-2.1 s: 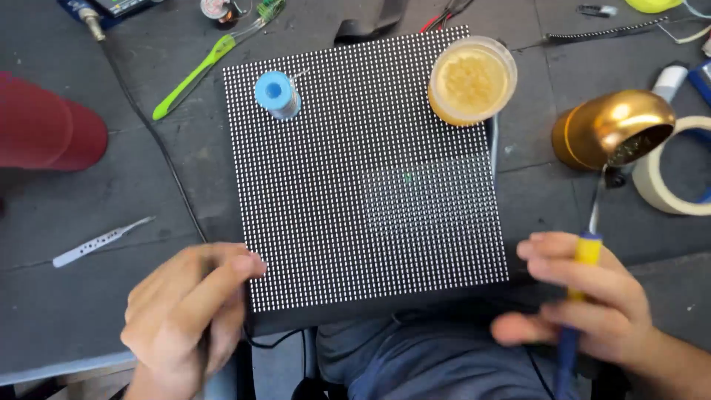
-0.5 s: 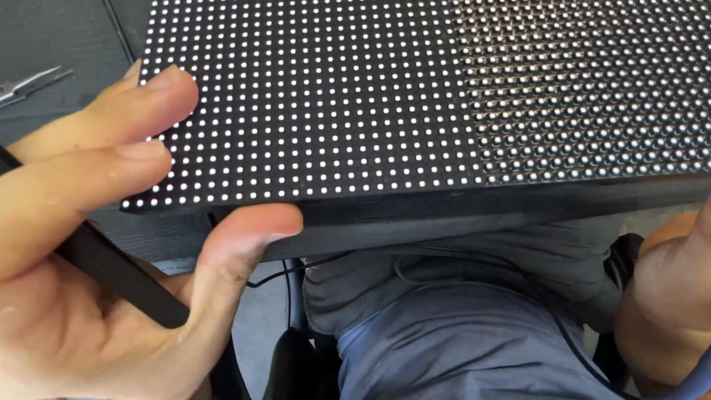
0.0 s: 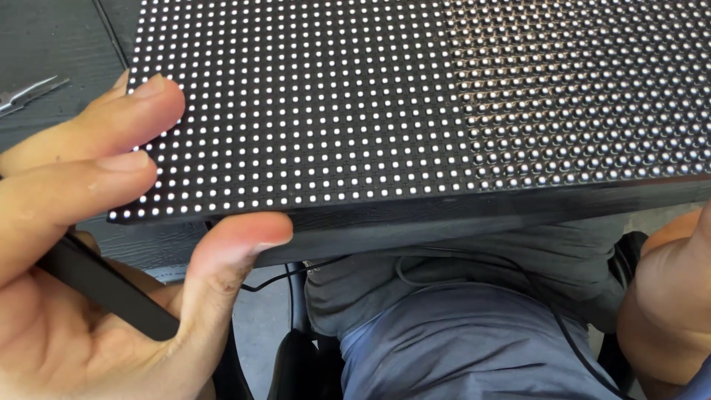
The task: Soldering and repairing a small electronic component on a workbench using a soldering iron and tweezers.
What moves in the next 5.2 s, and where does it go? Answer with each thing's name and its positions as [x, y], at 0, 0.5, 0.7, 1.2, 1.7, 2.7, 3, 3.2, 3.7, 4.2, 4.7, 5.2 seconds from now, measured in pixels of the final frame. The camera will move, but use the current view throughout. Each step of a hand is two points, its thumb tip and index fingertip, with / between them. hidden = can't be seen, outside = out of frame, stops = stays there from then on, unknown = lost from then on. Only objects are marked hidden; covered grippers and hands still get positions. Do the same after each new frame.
yellow and blue soldering iron: hidden outside [693, 253] [636, 309] hidden [419, 119] [420, 113] [408, 83] [430, 54] [433, 63] [437, 46] [438, 41]
black tweezers: hidden [92, 225] [155, 223] [371, 276] hidden outside outside outside outside outside outside outside
black LED matrix panel: hidden [428, 63] [412, 48] [383, 44] stops

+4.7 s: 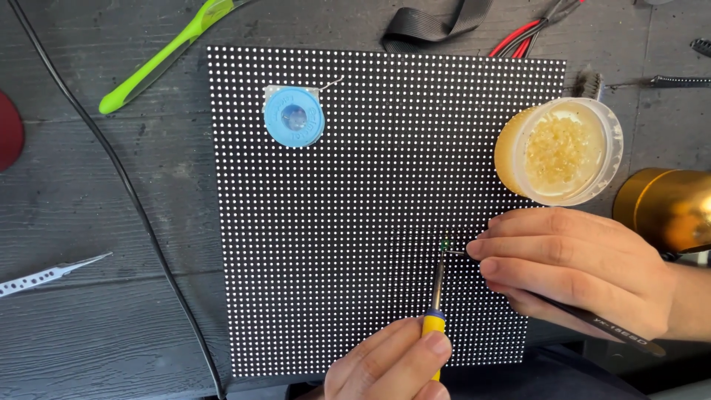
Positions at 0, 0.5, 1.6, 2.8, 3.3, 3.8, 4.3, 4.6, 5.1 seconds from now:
yellow and blue soldering iron: [433, 330] [435, 328] [436, 325] [436, 325] [436, 324] [438, 326] [441, 326] [442, 327] [427, 345]
left hand: [432, 384]/[434, 339] [433, 380]/[436, 336] [437, 372]/[438, 333] [437, 373]/[440, 332] [436, 370]/[441, 330] [438, 373]/[442, 334] [454, 377]/[449, 335] [455, 378]/[449, 334] [427, 392]/[431, 354]
right hand: [505, 295]/[488, 266] [499, 292]/[483, 265] [497, 287]/[483, 263] [498, 288]/[485, 264] [493, 285]/[483, 263] [493, 287]/[483, 261] [501, 294]/[484, 264] stops

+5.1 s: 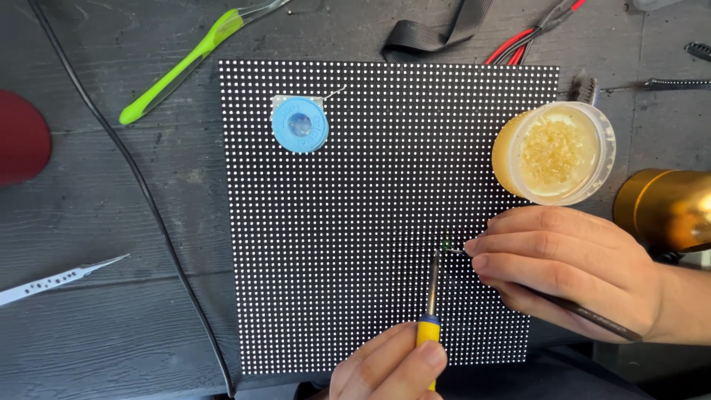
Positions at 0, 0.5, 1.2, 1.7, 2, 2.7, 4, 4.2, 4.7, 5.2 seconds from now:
yellow and blue soldering iron: [428, 336] [430, 374] outside outside [684, 368] [567, 352] [518, 327] stops
black tweezers: [550, 297] [577, 314] outside outside outside [458, 248] [440, 247] [441, 248] [442, 250] [444, 255]
left hand: [428, 380]/[432, 344] outside outside outside outside [500, 266]/[506, 261] [453, 253]/[475, 243] [454, 253]/[475, 242] [454, 251]/[477, 247] [453, 252]/[476, 248]
right hand: [497, 288]/[483, 262] [511, 304]/[505, 286] outside outside outside/[645, 381] outside [519, 392]/[522, 378] [528, 395]/[517, 382] [529, 397]/[516, 383] [536, 399]/[518, 391]

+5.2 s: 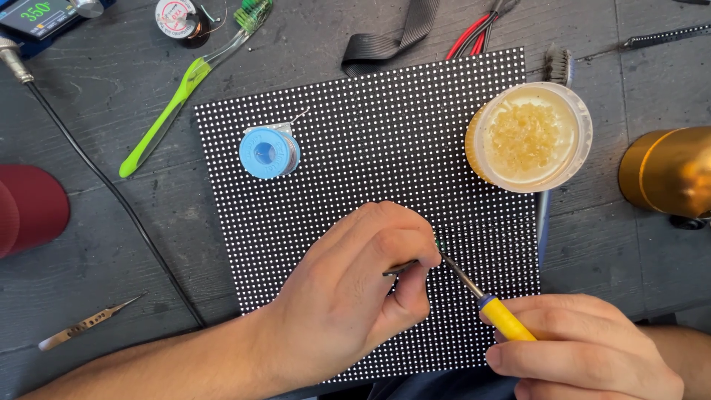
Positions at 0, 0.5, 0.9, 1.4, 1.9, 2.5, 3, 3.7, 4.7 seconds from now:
yellow and blue soldering iron: [511, 324] [508, 328] [505, 329] [501, 332] stops
black tweezers: [404, 267] [409, 271] [408, 272] [412, 276] stops
left hand: [418, 262]/[430, 258] [425, 264]/[436, 261] [425, 266]/[435, 262] [429, 270]/[437, 263] stops
right hand: outside/[519, 393] [509, 388]/[496, 354] [502, 386]/[491, 354] [490, 385]/[489, 358] [491, 386]/[487, 360] [488, 384]/[485, 360] [489, 385]/[485, 361] [485, 384]/[483, 363] [489, 389]/[485, 360]

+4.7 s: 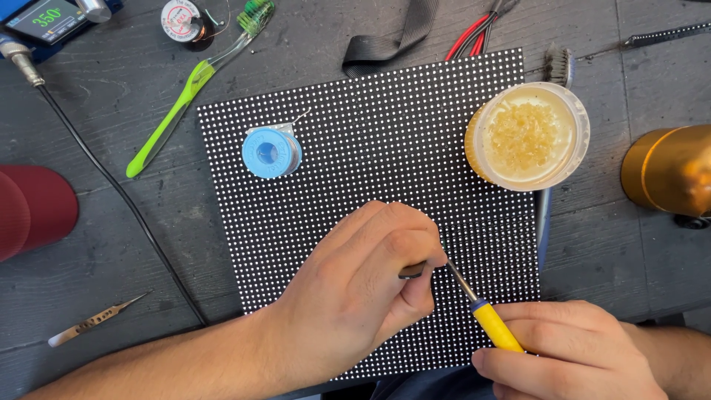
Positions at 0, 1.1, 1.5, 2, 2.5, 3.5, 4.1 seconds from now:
black tweezers: [414, 270] [400, 256] [404, 259] [404, 264] [409, 276] [415, 285] [416, 285]

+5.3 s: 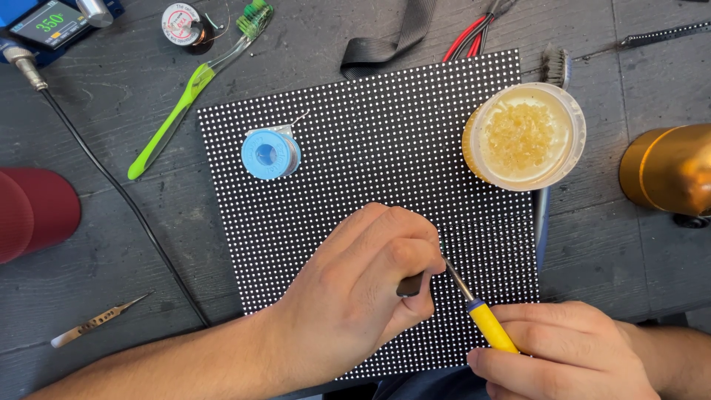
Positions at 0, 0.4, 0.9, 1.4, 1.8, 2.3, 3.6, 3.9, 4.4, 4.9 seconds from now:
yellow and blue soldering iron: [494, 332] [496, 334] [529, 341] [538, 340] [543, 340] [601, 327] [667, 371] [524, 327] [512, 333] [506, 323]
black tweezers: [411, 283] [410, 284] [411, 284] [411, 283] [373, 230] [379, 228] [408, 264] [404, 239] [409, 241] [414, 243]
left hand: [435, 266]/[435, 269] [433, 269]/[433, 271] [431, 267]/[437, 267] [434, 269]/[436, 267] [403, 245]/[409, 232] [418, 244]/[426, 226] [442, 275]/[449, 269] [438, 260]/[443, 221] [436, 258]/[447, 234] [439, 259]/[452, 235]
right hand: [482, 381]/[480, 355] [482, 383]/[481, 356] [531, 398]/[508, 366] outside/[517, 365] [537, 397]/[521, 364] [601, 393]/[608, 378] outside [546, 387]/[522, 357] [511, 396]/[501, 366] [516, 388]/[520, 378]

